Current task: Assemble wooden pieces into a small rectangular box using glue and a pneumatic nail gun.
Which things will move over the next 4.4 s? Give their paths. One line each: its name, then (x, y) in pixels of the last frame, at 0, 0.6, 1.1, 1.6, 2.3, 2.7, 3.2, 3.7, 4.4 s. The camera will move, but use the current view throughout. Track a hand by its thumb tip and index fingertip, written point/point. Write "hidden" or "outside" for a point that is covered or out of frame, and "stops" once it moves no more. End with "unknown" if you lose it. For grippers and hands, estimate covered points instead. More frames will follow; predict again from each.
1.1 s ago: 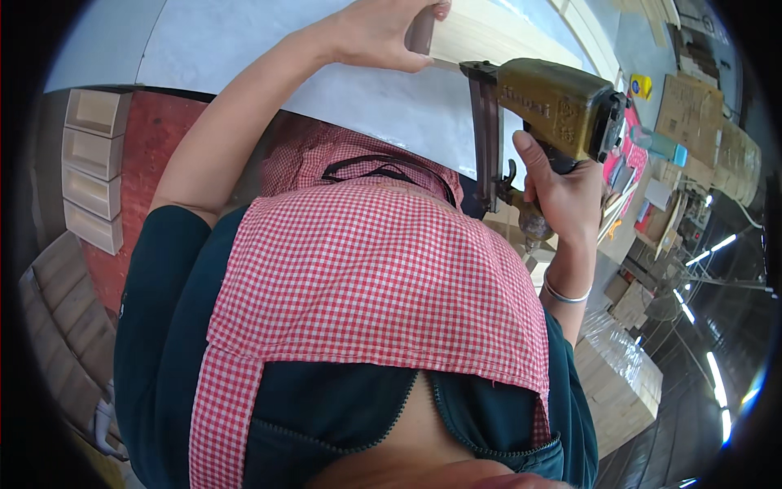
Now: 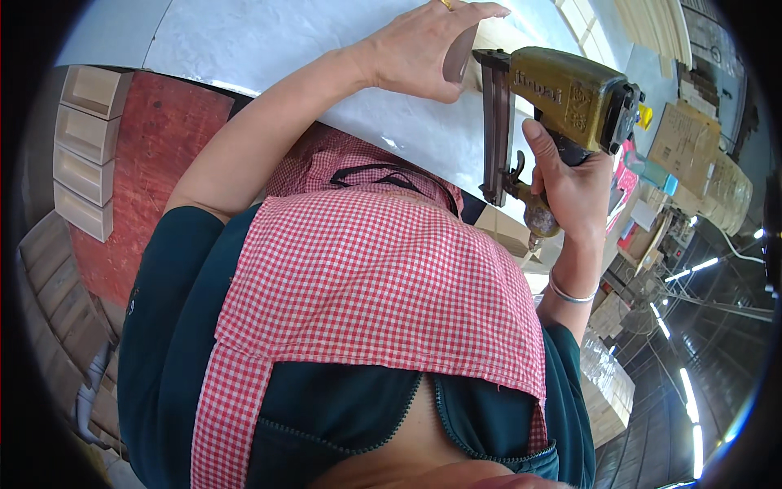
olive-gold pneumatic nail gun: (560, 112) (568, 56) (575, 42) (630, 101) (626, 98) (636, 175) (576, 214) hidden hidden
small rectangular wooden box: (495, 49) (490, 62) (486, 64) (503, 79) (504, 84) (507, 77) outside (75, 170) (99, 77)
left hand: (464, 86)/(504, 13) (467, 76)/outside (457, 80)/(455, 6) (490, 93)/(510, 59) (485, 90)/(507, 69) (489, 87)/(515, 61) (381, 16)/outside (97, 186)/(80, 180) (95, 97)/(86, 99)
right hand: (527, 129)/(538, 133) (553, 90)/(563, 99) (553, 77)/(564, 88) (599, 118)/(601, 129) (592, 114)/(594, 122) (605, 174)/(604, 183) (562, 211)/(577, 213) (572, 179)/(577, 183) (598, 200)/(603, 202)

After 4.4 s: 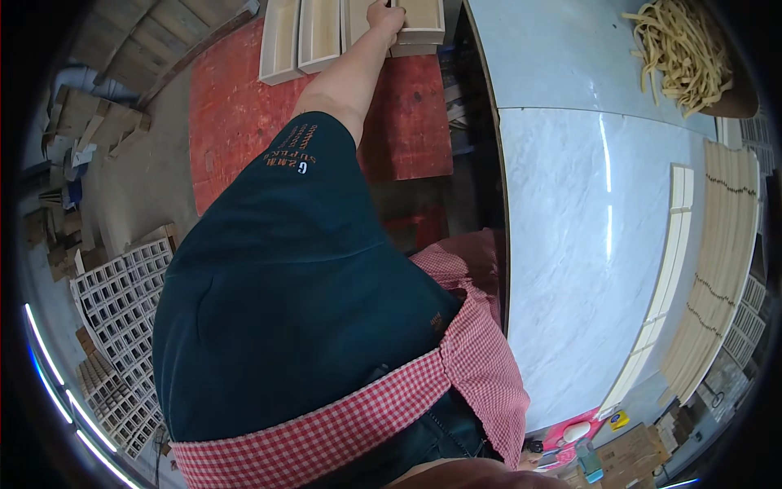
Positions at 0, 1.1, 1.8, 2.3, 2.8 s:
small rectangular wooden box: (419, 12) (403, 9) stops
grooved foldable wooden strip: (659, 287) (629, 287) (620, 272) (612, 281) (577, 290)
left hand: (397, 15)/(390, 1) outside (652, 172)/(650, 173) (594, 234)/(615, 241) (579, 279)/(600, 262)
right hand: (540, 456)/(541, 459) (592, 378)/(603, 372) (578, 392)/(586, 391) (557, 360)/(568, 354) (552, 340)/(562, 347)

